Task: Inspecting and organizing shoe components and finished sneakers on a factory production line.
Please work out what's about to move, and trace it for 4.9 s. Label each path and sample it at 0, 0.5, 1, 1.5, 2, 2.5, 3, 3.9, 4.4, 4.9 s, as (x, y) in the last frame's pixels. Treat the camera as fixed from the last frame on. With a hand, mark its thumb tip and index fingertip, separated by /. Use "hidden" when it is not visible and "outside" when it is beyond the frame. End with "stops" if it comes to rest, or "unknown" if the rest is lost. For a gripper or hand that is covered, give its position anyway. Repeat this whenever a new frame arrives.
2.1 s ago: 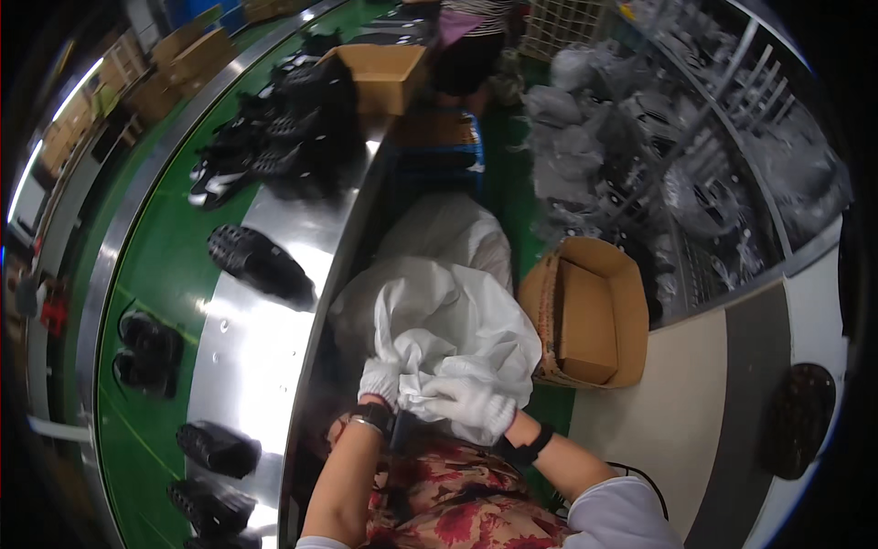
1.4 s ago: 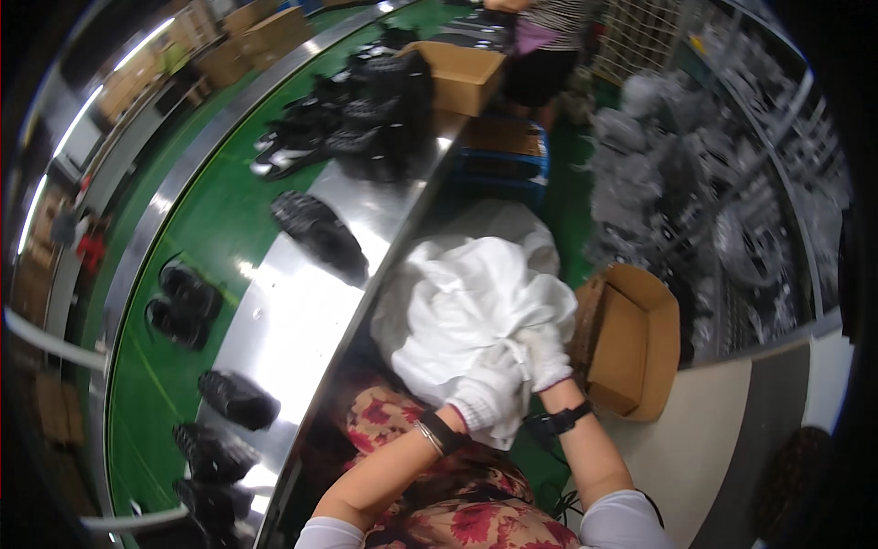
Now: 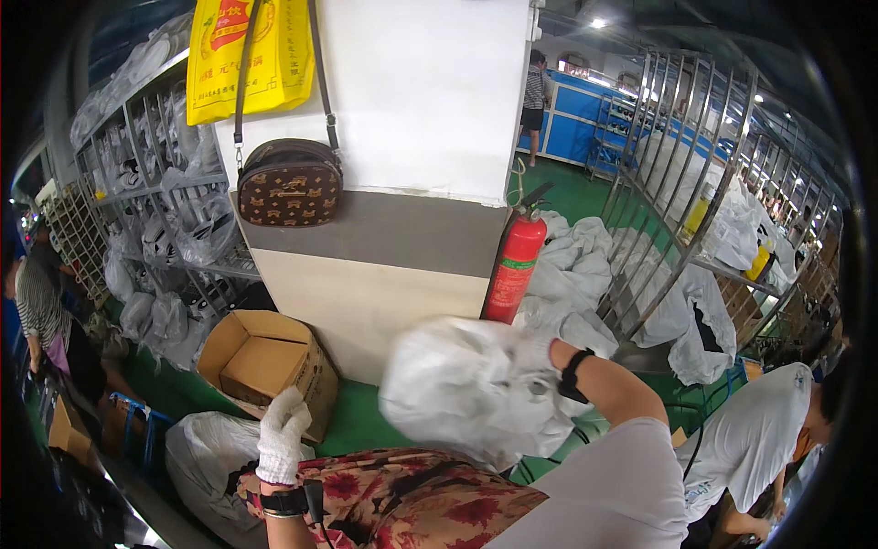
white woven sack: (473, 388) (595, 230) (561, 228) (561, 228) hidden hidden hidden hidden hidden hidden
left hand: (299, 416)/(296, 393) (225, 485)/(211, 473) (246, 515)/(232, 508) outside outside unknown
right hand: (498, 379)/(476, 345) (619, 199)/(654, 181) (503, 342)/(506, 339) (227, 509)/(211, 499) outside unknown

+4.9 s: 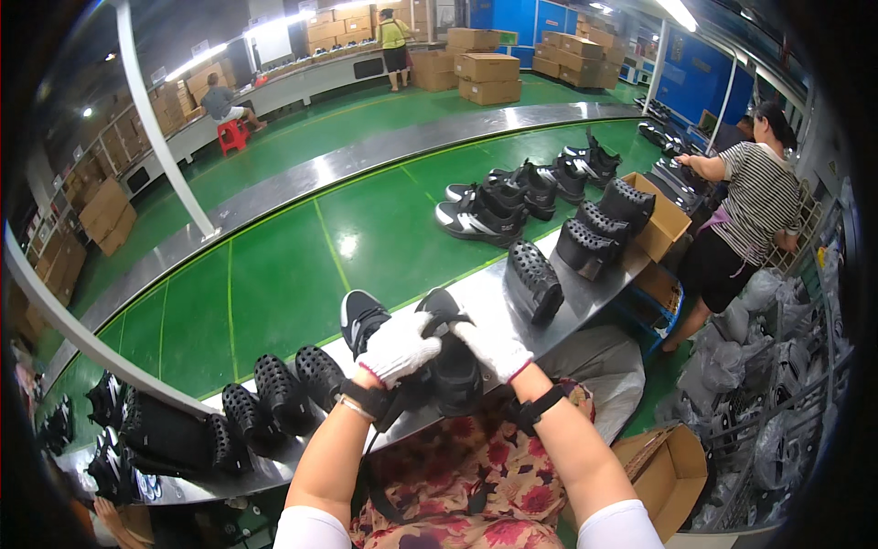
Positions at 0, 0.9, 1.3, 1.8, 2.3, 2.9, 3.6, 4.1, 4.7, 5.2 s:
black and grey sneaker: (450, 350) (444, 327) (446, 307) (446, 307) (444, 332) (446, 334) (445, 358) (440, 363) (462, 316) (462, 316)
black perforated shoe insert: (535, 273) (535, 264) (426, 340) (444, 382) (488, 373) (461, 364) hidden hidden hidden hidden
left hand: (439, 341)/(432, 324) (439, 358)/(428, 325) (432, 353)/(411, 282) (417, 339)/(403, 322) (439, 331)/(432, 319) (447, 338)/(447, 328) (425, 369)/(432, 354) (422, 371)/(422, 356) (311, 400)/(303, 374) (301, 400)/(288, 380)
right hand: (452, 322)/(450, 316) (559, 287)/(550, 279) (478, 385)/(460, 371) (444, 408)/(464, 358) (505, 387)/(513, 357) (452, 368)/(463, 329) (471, 332)/(468, 334) (462, 377)/(466, 371) (395, 378)/(378, 367) (343, 393)/(338, 384)

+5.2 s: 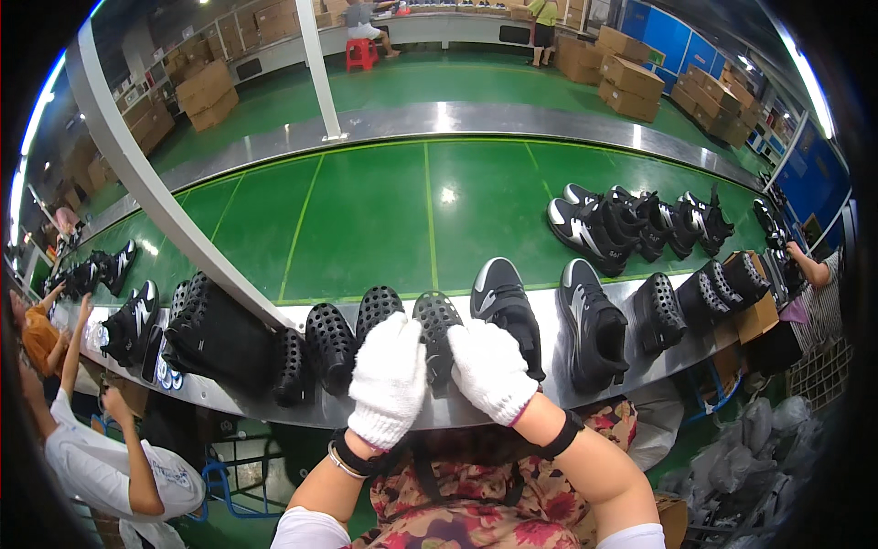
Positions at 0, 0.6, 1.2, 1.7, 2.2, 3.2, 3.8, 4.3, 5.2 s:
black and grey sneaker: (508, 316) (508, 316) (508, 316) (511, 326) (536, 346) (546, 344) (553, 348) (550, 352) (568, 333)
black and grey sneaker: (593, 327) (593, 327) (593, 327) (593, 327) (593, 327) (593, 327) (593, 327) (593, 327) (605, 311)
black perforated shoe insert: (438, 334) (434, 334) (439, 349) (586, 364) (597, 401) (560, 365) hidden hidden hidden
left hand: (420, 352)/(418, 326) (430, 373)/(430, 349) (431, 345)/(429, 319) (523, 358)/(517, 334) (545, 352)/(547, 334) (566, 353)/(566, 347) (532, 370)/(541, 344) (523, 348)/(529, 317) (568, 365)/(548, 330)
right hand: (460, 355)/(459, 344) (441, 378)/(454, 351) (467, 414)/(476, 383) (592, 395)/(610, 357) (622, 407)/(626, 381) (547, 370)/(567, 336) (577, 345)/(574, 331) (573, 346)/(569, 334) (596, 408)/(601, 362)

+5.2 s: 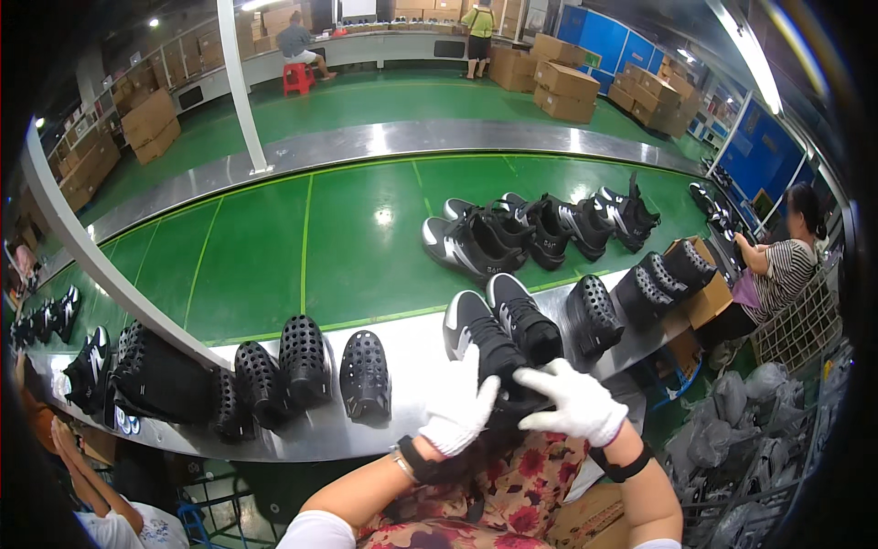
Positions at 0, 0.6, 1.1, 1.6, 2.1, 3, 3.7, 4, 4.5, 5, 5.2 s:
black and grey sneaker: (486, 350) (320, 247) (299, 269) stops
black and grey sneaker: (525, 323) (363, 215) (341, 248) stops
black and grey sneaker: (469, 250) (469, 250) (469, 250) (450, 305) (461, 340) (444, 317) stops
black and grey sneaker: (487, 225) (487, 225) (487, 225) (500, 286) (516, 358) (512, 367) (518, 354) (515, 354) (509, 353) (508, 355) (527, 355)
stack of black shoe inserts: (643, 296) (643, 296) (643, 296) (643, 296) (643, 296) (643, 296) (642, 296) (630, 305) (628, 309) (636, 311) (636, 311)
black perforated shoe insert: hidden hidden hidden hidden hidden hidden hidden (626, 299) (624, 301) (642, 295) (640, 314)
left hand: (491, 381)/(468, 349) (448, 430)/(446, 404) (450, 432)/(453, 409) (450, 407)/(426, 373) (480, 383)/(477, 363) (496, 344)/(483, 337) (489, 349)/(484, 335) (491, 351)/(487, 335) (505, 352)/(495, 334) (510, 367)/(500, 326) (531, 401)/(509, 312)
right hand: (527, 422)/(528, 374) (345, 280)/(352, 263) (491, 280)/(486, 256) (473, 360)/(494, 345) (516, 383)/(517, 349) (500, 339)/(499, 335) (644, 313)/(651, 289) (623, 328)/(636, 305) (640, 332)/(635, 317) (657, 327)/(655, 312) (651, 364)/(652, 352)

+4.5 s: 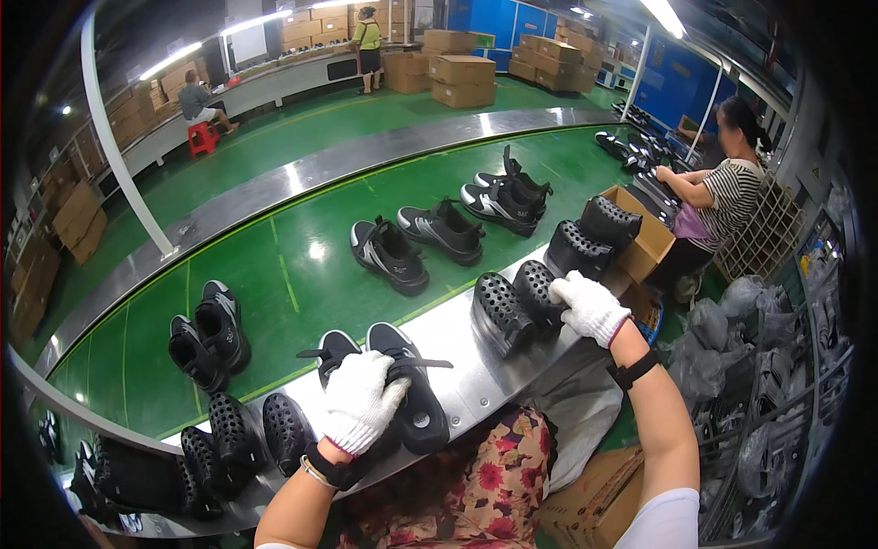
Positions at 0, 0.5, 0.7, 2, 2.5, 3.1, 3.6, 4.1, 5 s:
black perforated shoe insert: (540, 285) (554, 276) (530, 314) (440, 433) (444, 430) (428, 400) hidden hidden hidden
left hand: (406, 383)/(392, 367) (415, 399)/(393, 360) (427, 437)/(379, 351) (409, 409)/(409, 391) (405, 379)/(399, 372) (420, 383)/(422, 372) (387, 409)/(390, 394) (382, 410)/(385, 396) (216, 512)/(196, 504)
right hand: (568, 312)/(557, 299) (583, 305)/(575, 289) (564, 364)/(556, 354) (452, 449)/(447, 409) (467, 446)/(466, 410) (412, 405)/(417, 357) (423, 358)/(417, 355) (428, 407)/(424, 407) (272, 454)/(253, 436)

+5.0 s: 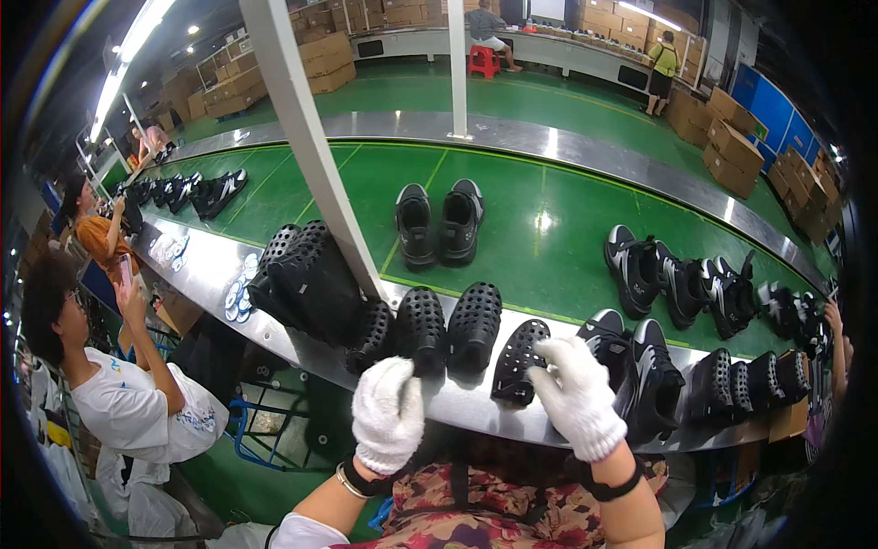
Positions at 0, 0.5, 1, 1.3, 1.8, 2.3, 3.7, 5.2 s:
black perforated shoe insert: (521, 361) (532, 356) (483, 314) (500, 333) (511, 375) (455, 308) (396, 433) (491, 376)
stack of black shoe inserts: (473, 329) (473, 329) (472, 328) (487, 344) (501, 385) (437, 323) (375, 324) (375, 324)
stack of black shoe inserts: (420, 329) (420, 329) (420, 329) (420, 329) (420, 329) (412, 316) (372, 341) (372, 341)
left hand: (412, 382)/(408, 364) (463, 374)/(461, 333) (430, 386)/(424, 362) (459, 393)/(451, 369) (485, 420)/(472, 369) (439, 367)/(403, 322) (372, 461)/(338, 438) (482, 387)/(485, 357)
right hand: (539, 371)/(538, 346) (542, 392)/(531, 361) (492, 357)/(466, 327) (505, 374)/(483, 345) (494, 351)/(516, 319) (432, 282)/(450, 250) (378, 335)/(409, 298) (503, 445)/(514, 407)

